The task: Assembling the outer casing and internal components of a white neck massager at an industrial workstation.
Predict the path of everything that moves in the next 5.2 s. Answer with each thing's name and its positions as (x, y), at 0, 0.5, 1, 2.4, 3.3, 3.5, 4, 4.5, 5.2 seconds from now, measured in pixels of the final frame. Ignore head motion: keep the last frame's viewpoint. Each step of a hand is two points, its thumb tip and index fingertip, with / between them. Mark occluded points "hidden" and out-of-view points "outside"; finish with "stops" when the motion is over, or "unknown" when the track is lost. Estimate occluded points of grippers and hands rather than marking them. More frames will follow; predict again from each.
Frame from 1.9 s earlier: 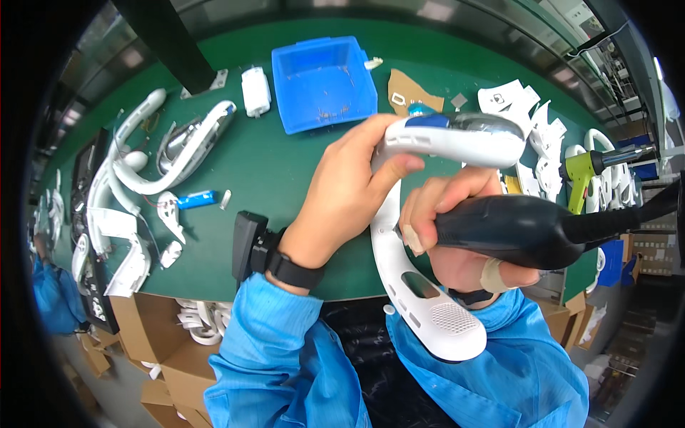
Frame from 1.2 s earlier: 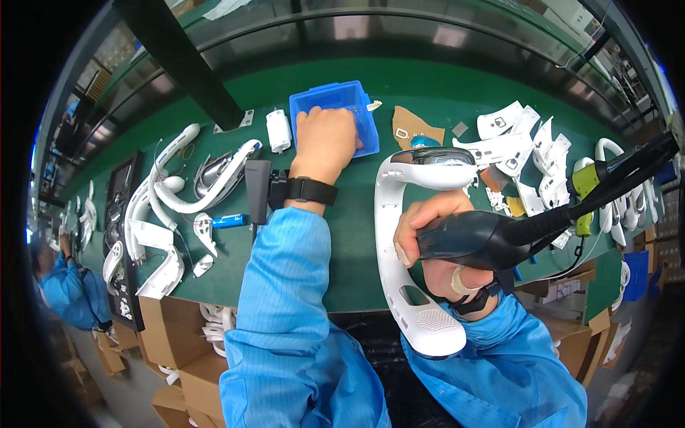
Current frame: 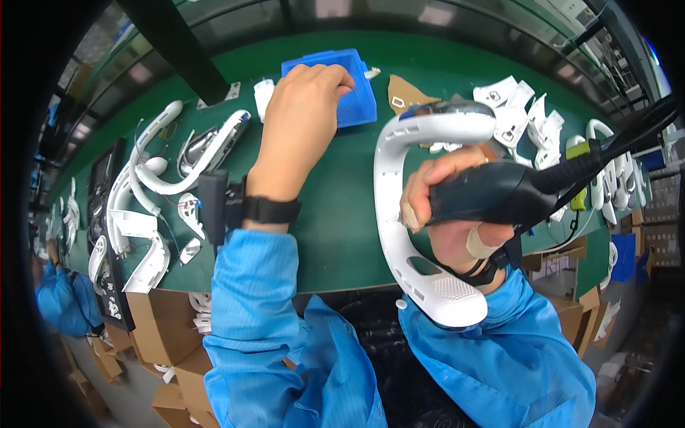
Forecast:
white U-shaped neck massager: (389, 187) (385, 214) (389, 193) (384, 203) (379, 209) (379, 209) (384, 210) (432, 252) (497, 401)
black electric screwdriver: (487, 194) (494, 184) (543, 180) (511, 221) (482, 233) (477, 233) (518, 204) (579, 125) (579, 125)
left hand: (343, 92)/(338, 90) (406, 190)/(409, 180) (401, 202)/(400, 190) (390, 186)/(397, 168) (390, 182)/(389, 169) (391, 181)/(387, 170) (406, 175)/(391, 146) (408, 215)/(425, 177) (452, 320)/(451, 315)
right hand: (518, 244)/(423, 170) (539, 241)/(418, 168) (608, 243)/(504, 123) (557, 280)/(458, 179) (506, 311)/(415, 208) (501, 314)/(410, 206) (585, 275)/(471, 173) (610, 280)/(614, 259) (492, 405)/(484, 402)

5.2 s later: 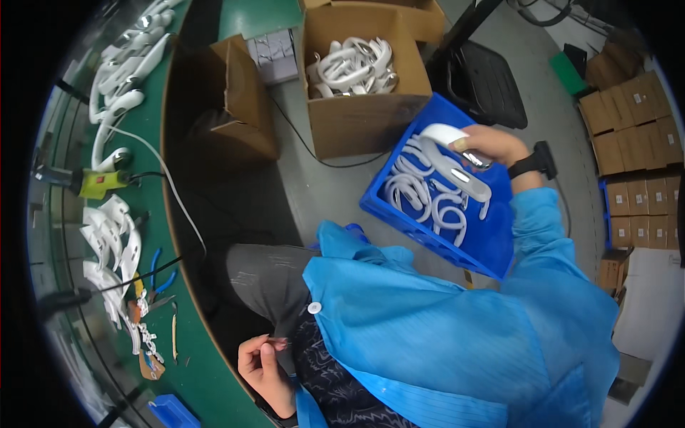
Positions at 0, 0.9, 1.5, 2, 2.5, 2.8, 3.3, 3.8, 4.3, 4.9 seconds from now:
white U-shaped neck massager: (444, 144) (400, 195) hidden hidden hidden hidden hidden hidden hidden hidden
left hand: (266, 343)/(266, 337) (216, 399)/(215, 379) (278, 403)/(277, 387) (380, 382)/(381, 379) (380, 383)/(387, 389) (380, 377)/(382, 385) outside outside outside outside
right hand: (452, 148)/(449, 155) (407, 196)/(412, 195) (285, 258)/(287, 255) outside outside outside outside outside (175, 427)/(185, 424) outside

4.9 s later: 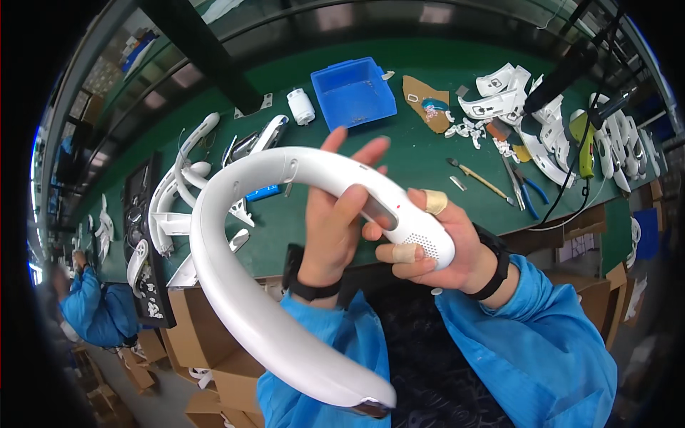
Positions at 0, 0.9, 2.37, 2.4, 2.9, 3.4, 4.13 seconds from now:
white U-shaped neck massager: (241, 177) (275, 143) (357, 109) (363, 106) (379, 96) (365, 124) (332, 156)
left hand: (353, 178)/(342, 139) (370, 162)/(365, 153) (382, 164)/(378, 153) (383, 163)/(379, 154) (389, 161)/(383, 144) (381, 167)/(380, 150) (375, 169)/(374, 162)
right hand: (418, 187)/(382, 203) (475, 346)/(482, 341) (413, 213)/(409, 198) (412, 213)/(408, 197) (402, 206)/(403, 204) (434, 158)/(433, 149) (442, 112)/(439, 110)

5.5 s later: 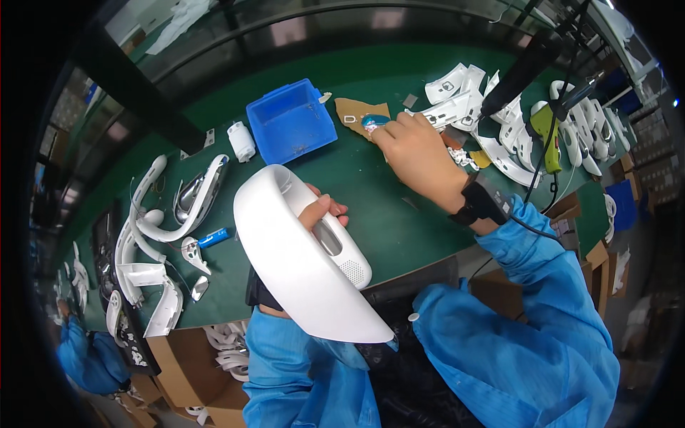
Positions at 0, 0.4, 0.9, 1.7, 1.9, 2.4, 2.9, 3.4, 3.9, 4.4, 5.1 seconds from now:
black electric screwdriver: (521, 73) (521, 73) (521, 73) (521, 73) (521, 73) (521, 73) (520, 74) (457, 119) (423, 198) (492, 124) (528, 95)
white U-shaped neck massager: (262, 198) (237, 202) (247, 188) (342, 184) (341, 190) (348, 199) (366, 210) (366, 217) (359, 221) (358, 216) (319, 240)
thin wooden-handled pry tool: (448, 199) (448, 199) (448, 199) (440, 190) (438, 190) (455, 187) stops
left hand: (324, 198)/(315, 194) (305, 188)/(311, 188) (300, 223)/(220, 191) (344, 149)/(327, 144) (340, 152)/(326, 147) (350, 155)/(336, 144) (382, 172)/(369, 160) (384, 162)/(369, 142) (378, 157)/(362, 142) (373, 152)/(362, 144) (320, 218)/(273, 201)
right hand: (388, 145)/(385, 140) (364, 200)/(367, 188) (360, 262)/(362, 256) (427, 187)/(440, 182) (439, 189)/(448, 187) (521, 199)/(517, 195) (540, 67)/(520, 49) (555, 105)/(410, 53) (523, 245)/(412, 145) (577, 136)/(477, 77) (575, 89)/(523, 66)

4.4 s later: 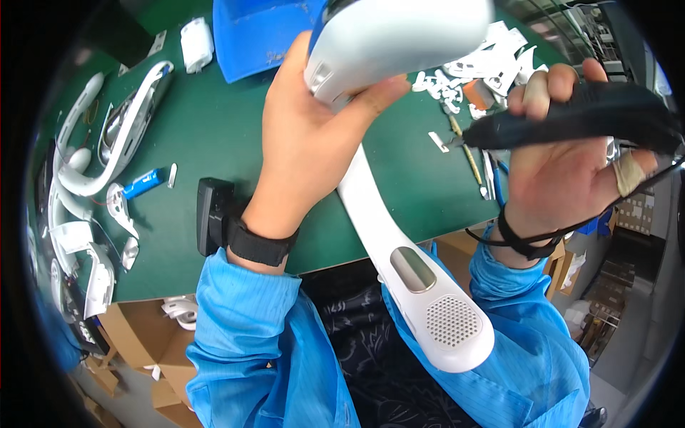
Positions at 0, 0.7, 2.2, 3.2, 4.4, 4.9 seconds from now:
black electric screwdriver: (573, 118) (563, 84) (557, 65) stops
white U-shaped neck massager: (355, 177) (318, 257) (463, 140) (366, 42) (431, 55) outside
left hand: (400, 85)/(383, 69) (332, 221)/(213, 164) (369, 357)/(355, 288) (312, 288)/(284, 252) (346, 278)/(299, 225) unknown
right hand: (652, 191)/(588, 63) (636, 124)/(597, 69) (381, 329)/(351, 267) (381, 253)/(360, 219) (391, 233)/(380, 214) (397, 328)/(363, 285)

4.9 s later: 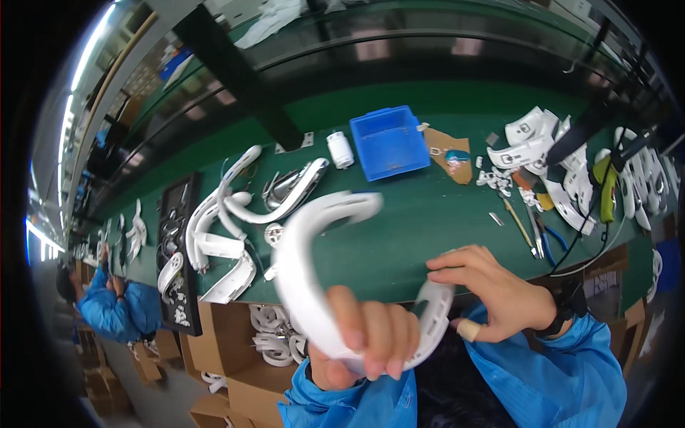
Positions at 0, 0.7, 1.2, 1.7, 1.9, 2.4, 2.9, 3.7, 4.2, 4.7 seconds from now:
white U-shaped neck massager: (342, 342) (358, 334) (358, 334) (319, 321) (332, 310) (486, 93) (543, 114) (491, 117) (352, 181) (212, 290)
curved white casing cover: hidden (421, 319) (439, 316) (402, 229) (402, 233) (402, 233) (402, 233) (402, 233) (402, 233) (380, 225)
left hand: (330, 369)/(353, 339) (433, 355)/(377, 300) (431, 350)/(376, 300) (382, 350)/(318, 285) (400, 347)/(336, 264) (495, 400)/(506, 383) (461, 404)/(482, 389) (473, 366)/(479, 350) (320, 287)/(298, 245) (215, 331)/(221, 301)
right hand: (456, 326)/(437, 280) (438, 321)/(439, 279) (464, 317)/(461, 276) (416, 260)/(429, 228) (411, 312)/(400, 242) (597, 244)/(544, 186) (595, 244)/(548, 193) (587, 239)/(538, 194) (454, 212)/(432, 211) (401, 251)/(402, 236)

